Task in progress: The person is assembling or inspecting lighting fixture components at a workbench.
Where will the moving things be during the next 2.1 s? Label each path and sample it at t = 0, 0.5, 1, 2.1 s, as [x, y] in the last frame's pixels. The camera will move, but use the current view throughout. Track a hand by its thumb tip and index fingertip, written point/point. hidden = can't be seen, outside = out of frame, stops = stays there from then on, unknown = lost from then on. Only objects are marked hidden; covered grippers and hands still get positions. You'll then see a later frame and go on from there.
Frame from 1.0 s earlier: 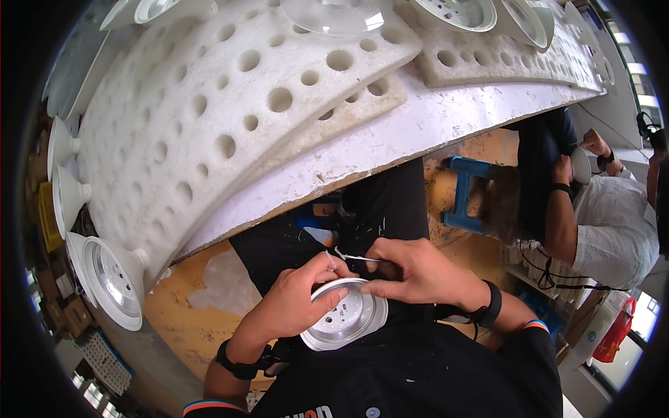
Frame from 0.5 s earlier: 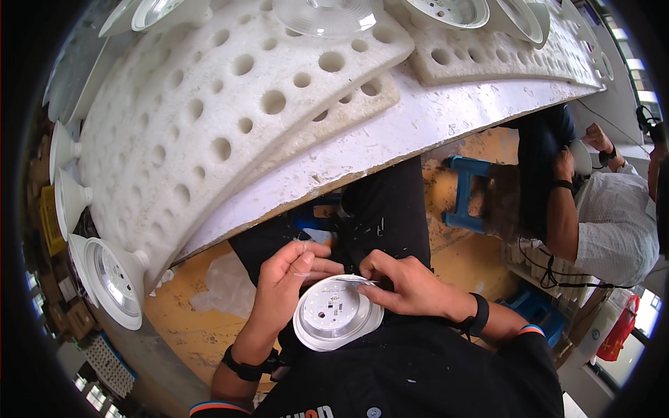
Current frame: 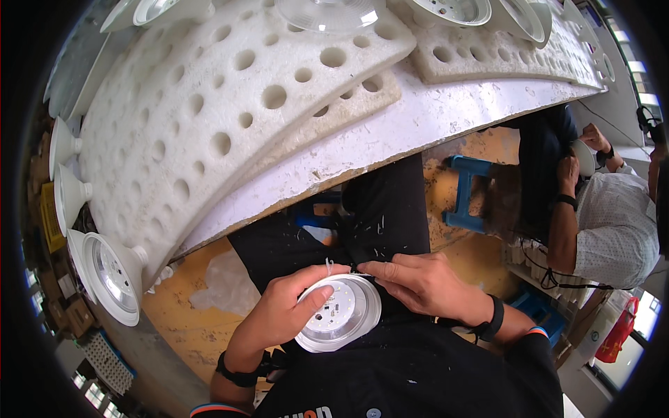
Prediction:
thin metal scraping blade: [363, 275] [367, 279] [348, 277] [317, 289]
right hand: [379, 289]/[367, 265] [392, 290]/[375, 271] [381, 292]/[367, 280] [357, 289]/[347, 282]

